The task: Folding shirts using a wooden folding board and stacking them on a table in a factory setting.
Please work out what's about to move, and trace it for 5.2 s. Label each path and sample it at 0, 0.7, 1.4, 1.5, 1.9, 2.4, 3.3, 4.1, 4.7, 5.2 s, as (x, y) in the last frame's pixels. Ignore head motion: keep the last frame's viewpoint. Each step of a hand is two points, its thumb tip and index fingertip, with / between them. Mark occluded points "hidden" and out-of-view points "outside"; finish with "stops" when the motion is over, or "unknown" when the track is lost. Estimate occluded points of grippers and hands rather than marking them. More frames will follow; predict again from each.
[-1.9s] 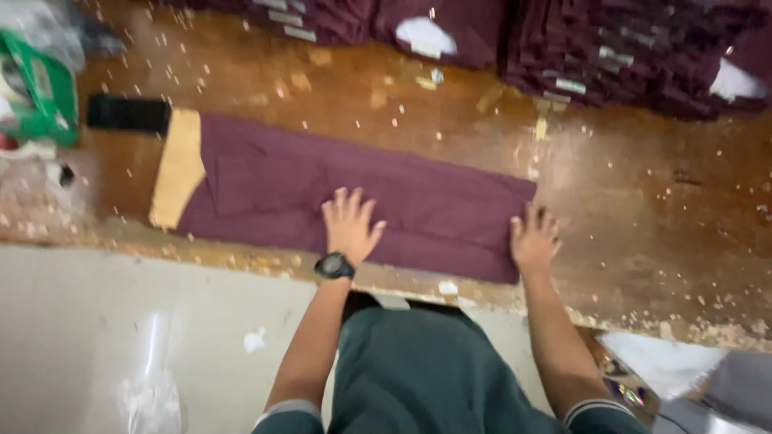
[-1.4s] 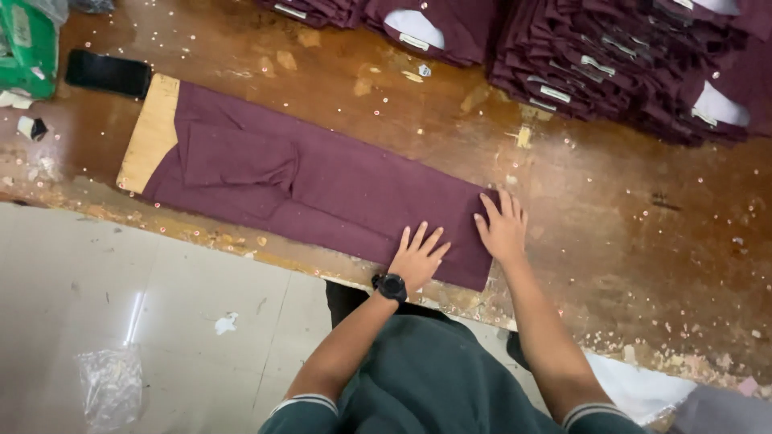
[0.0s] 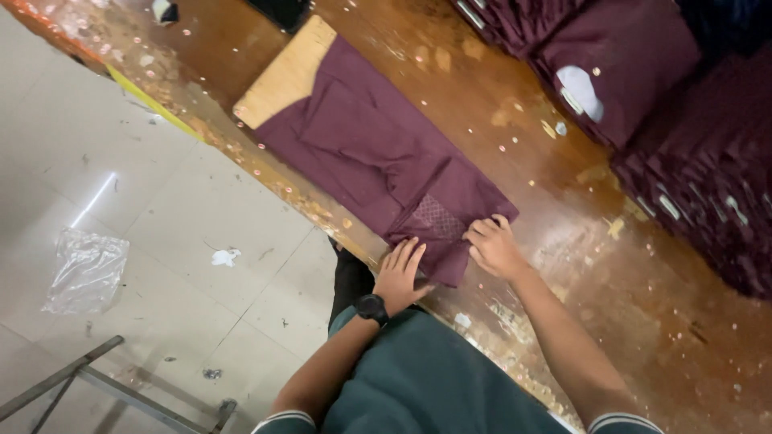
maroon shirt: (384, 163) (325, 120) (328, 87) (347, 127) (362, 167) (362, 166) (370, 161) (362, 164) (372, 197) (553, 272)
wooden folding board: (285, 75) (285, 75) (356, 152) (388, 202) (386, 234) (388, 238) (397, 245) (512, 182) (518, 171) (518, 171)
left hand: (431, 286)/(424, 244) (267, 138)/(272, 138) (251, 175)/(258, 177) (298, 210)/(293, 198) (315, 237)/(312, 226) (325, 227)/(315, 216) (355, 144)/(355, 120) (317, 210)/(298, 200) (338, 209)/(328, 195) (544, 258)/(554, 234)
right hand: (469, 247)/(466, 240) (285, 68)/(276, 49) (397, 121)/(399, 71) (424, 113)/(423, 105) (436, 192)/(435, 175) (425, 187)/(430, 175) (400, 250)/(397, 255) (482, 237)/(498, 231) (410, 216)/(412, 208) (562, 293)/(565, 278)

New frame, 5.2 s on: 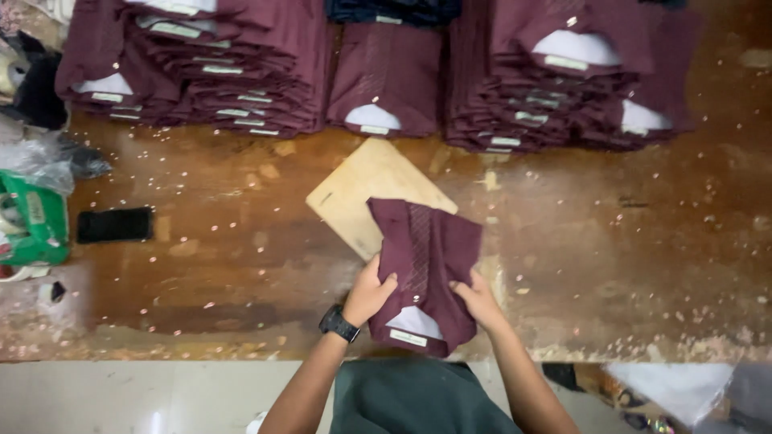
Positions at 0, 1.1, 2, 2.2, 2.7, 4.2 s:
maroon shirt: (422, 275) outside (565, 18) hidden hidden hidden
left hand: (397, 274)/(395, 249) (528, 19)/outside (418, 348)/(408, 327) (394, 372)/(382, 354) outside outside
right hand: (452, 281)/(451, 265) (650, 23)/(645, 1) (433, 356)/(418, 351) (401, 365)/(390, 361) outside outside

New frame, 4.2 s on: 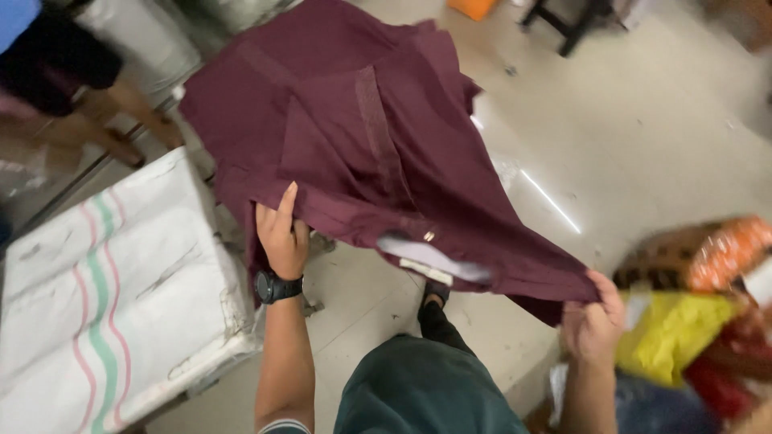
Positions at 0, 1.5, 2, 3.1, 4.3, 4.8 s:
maroon shirt: (392, 181) outside outside outside outside outside
left hand: (280, 213)/(294, 187) outside outside outside outside outside
right hand: (579, 304)/(590, 275) outside outside outside outside outside

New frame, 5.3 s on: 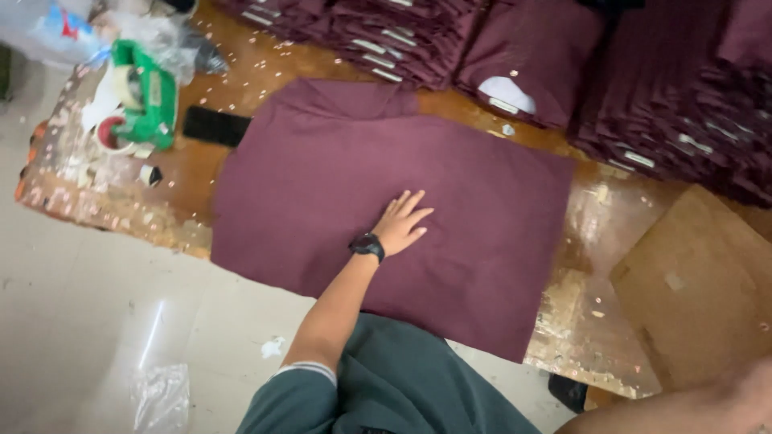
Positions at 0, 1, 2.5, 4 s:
wooden folding board: (481, 212) (251, 195) (230, 178) (230, 178)
maroon shirt: (392, 217) (392, 217) (382, 246) (398, 208)
left hand: (420, 230)/(429, 210) (180, 213)/(177, 193) (184, 306)/(181, 297) (326, 239)/(331, 218)

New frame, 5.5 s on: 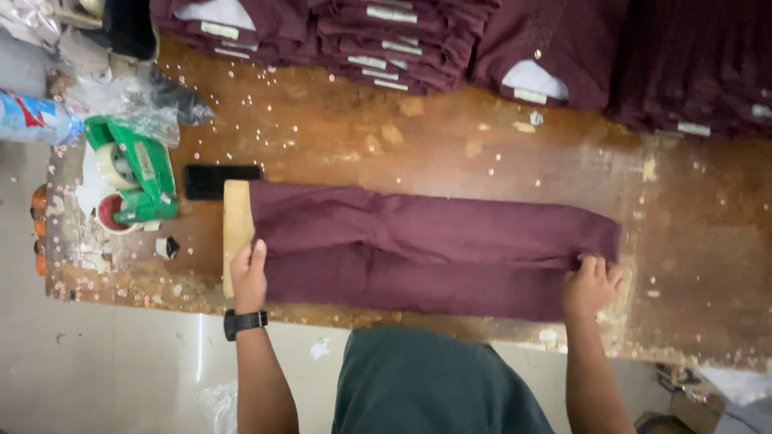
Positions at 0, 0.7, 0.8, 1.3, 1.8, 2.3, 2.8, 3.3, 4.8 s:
maroon shirt: (428, 253) (419, 264) (419, 264) (416, 268) (427, 268) (431, 264) (417, 264) (377, 260) (308, 261)
left hand: (262, 240)/(263, 238) (364, 236)/(358, 212) (365, 253)/(363, 231) (387, 278)/(385, 249) (408, 280)/(406, 257) (576, 343)/(573, 303) (577, 337)/(590, 313) (466, 313)/(456, 303) (265, 307)/(275, 304)
right hand: (582, 271)/(581, 260) (489, 290)/(490, 265) (488, 297)/(491, 273) (466, 296)/(474, 273) (508, 268)/(517, 246) (624, 276)/(642, 255) (589, 233)/(592, 219) (501, 272)/(492, 253) (239, 247)/(225, 240)

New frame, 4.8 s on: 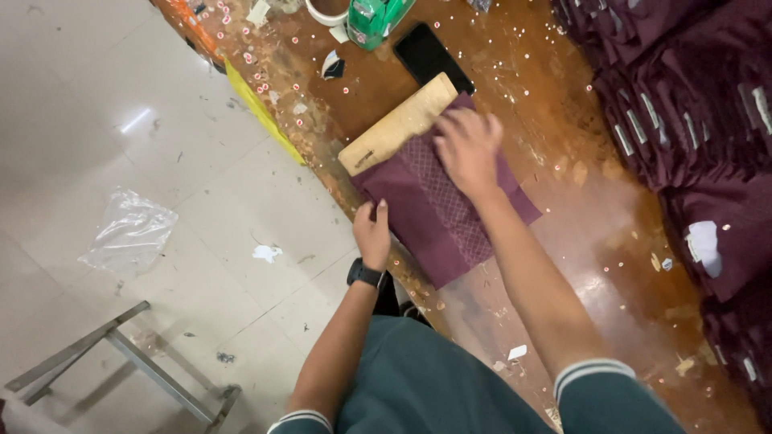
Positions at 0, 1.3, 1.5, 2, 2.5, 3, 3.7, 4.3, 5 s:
wooden folding board: (396, 125) (477, 316) (478, 315) (473, 301) (486, 310) (471, 313) (471, 313) (475, 294) (600, 333)
maroon shirt: (444, 199) (470, 237) (470, 235) (464, 219) (473, 226) (462, 223) (465, 220) (478, 230) (481, 233)
left hand: (382, 201)/(380, 204) (420, 304)/(415, 294) (421, 297)/(414, 287) (422, 286)/(408, 272) (409, 224)/(395, 210) (412, 235)/(402, 217) (412, 233)/(399, 216) (473, 200)/(480, 181) (430, 242)/(427, 218)
right hand: (440, 137)/(439, 119) (533, 283)/(535, 272) (530, 270)/(535, 265) (520, 250)/(527, 240) (537, 296)/(546, 291) (521, 210)/(530, 203) (520, 208)/(533, 200) (474, 299)/(469, 300) (574, 373)/(578, 377)

